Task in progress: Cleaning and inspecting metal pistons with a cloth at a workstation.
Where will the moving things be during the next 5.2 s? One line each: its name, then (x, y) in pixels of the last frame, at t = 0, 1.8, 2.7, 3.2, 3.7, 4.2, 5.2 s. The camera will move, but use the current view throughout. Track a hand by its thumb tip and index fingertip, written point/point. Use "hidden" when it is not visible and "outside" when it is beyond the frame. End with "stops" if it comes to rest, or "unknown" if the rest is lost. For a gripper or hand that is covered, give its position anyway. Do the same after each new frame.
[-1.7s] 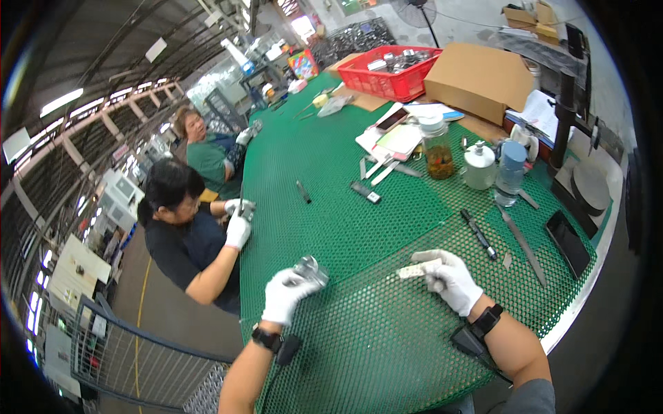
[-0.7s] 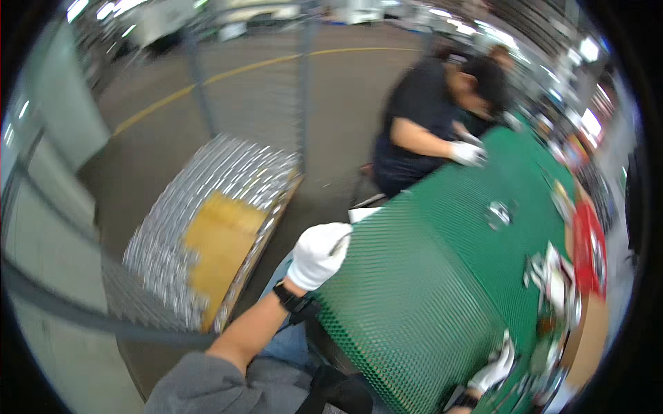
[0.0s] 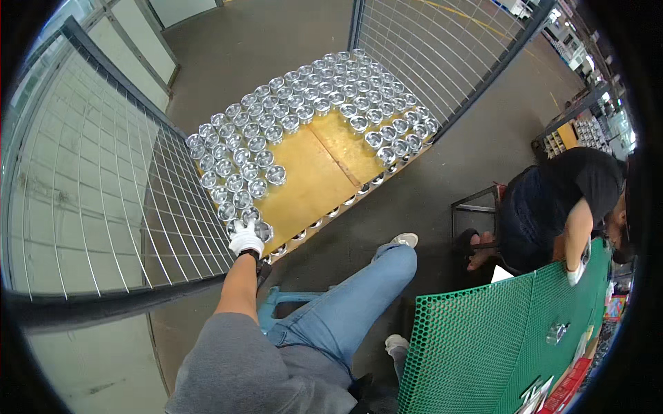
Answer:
tape-wrapped scraper tool: hidden outside outside outside outside (483, 396) (474, 381)
silver metal piston: hidden hidden (493, 379) (492, 374) (478, 356) (472, 363) (477, 375)
left hand: (256, 241)/(251, 218) (365, 204)/(374, 195) (494, 385)/(524, 366) (480, 383)/(499, 371) (455, 362)/(500, 347) (456, 374)/(497, 345) (460, 380)/(500, 366)
right hand: outside outside outside outside outside (476, 397)/(485, 391) (468, 381)/(478, 381)

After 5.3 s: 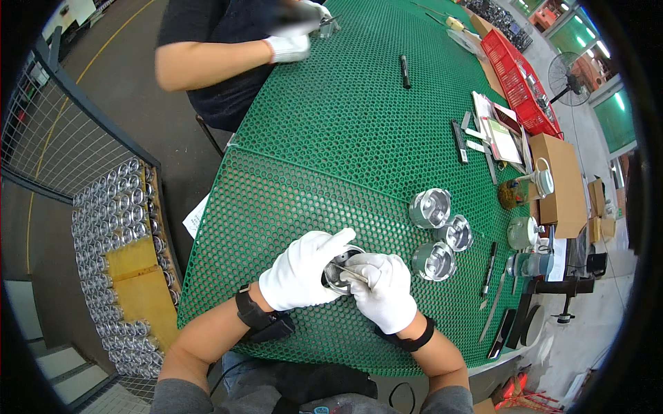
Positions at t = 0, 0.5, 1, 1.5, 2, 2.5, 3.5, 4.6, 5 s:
tape-wrapped scraper tool: (353, 274) (356, 276) (358, 271) (359, 270) (358, 272) (358, 269) (357, 266) (359, 306) (368, 299)
silver metal piston: (342, 270) (340, 277) (348, 271) (350, 269) (353, 270) (351, 271) (367, 275) (330, 28) (330, 28)
left hand: (341, 286)/(350, 232) (342, 288)/(352, 234) (339, 287)/(349, 233) (336, 287)/(347, 234) (339, 290)/(347, 233) (340, 287)/(349, 235) (342, 289)/(347, 235) (378, 155)/(368, 114) (396, 202)/(437, 203)
right hand: (350, 279)/(351, 271) (354, 281)/(349, 271) (357, 275)/(358, 263) (354, 277)/(360, 264) (349, 276)/(362, 265) (352, 277)/(361, 261) (351, 274)/(356, 260) (355, 316)/(350, 309) (365, 309)/(355, 298)

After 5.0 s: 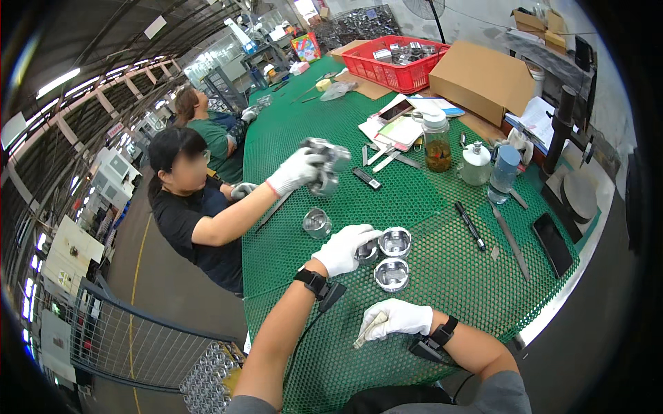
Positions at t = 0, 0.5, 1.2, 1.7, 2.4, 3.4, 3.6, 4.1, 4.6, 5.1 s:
tape-wrapped scraper tool: (368, 331) (383, 308) (361, 324) (356, 322) (361, 325) (360, 322) (359, 322) (359, 319) (365, 320) (367, 320)
silver metal piston: (366, 248) (340, 321) (341, 324) stops
left hand: (354, 258)/(380, 233) (362, 345)/(332, 302) (364, 335)/(343, 307) stops
right hand: (367, 338)/(359, 336) (375, 321)/(370, 315) (357, 327)/(353, 324) (362, 327)/(351, 327) (361, 326)/(350, 324) (360, 326)/(353, 325) (363, 323)/(349, 323) (361, 324)/(359, 317) (365, 323)/(364, 319) (368, 325)/(365, 318)

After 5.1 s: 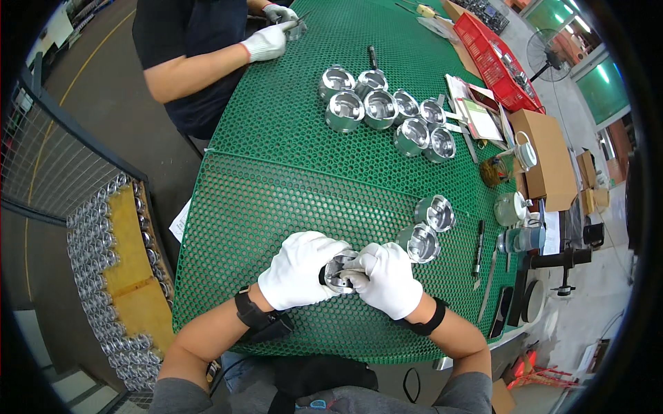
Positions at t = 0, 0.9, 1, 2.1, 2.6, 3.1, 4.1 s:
tape-wrapped scraper tool: (354, 271) (359, 267) (358, 267) (345, 293) (360, 281) (371, 271) (344, 231)
silver metal piston: (341, 272) (344, 276) (343, 276) (292, 27) stops
silver metal piston: (345, 111) (345, 111) (345, 111) (345, 111) (331, 107) (327, 223) (333, 226)
left hand: (346, 286)/(345, 248) (349, 286)/(346, 250) (349, 286)/(346, 250) (359, 209)/(382, 168) (322, 131)/(326, 110) (340, 246)/(327, 224) (335, 240)/(333, 192)
right hand: (350, 276)/(356, 269) (355, 275)/(355, 269) (354, 275)/(354, 268) (339, 300)/(335, 290) (355, 288)/(351, 280) (365, 277)/(363, 272) (331, 233)/(342, 231)

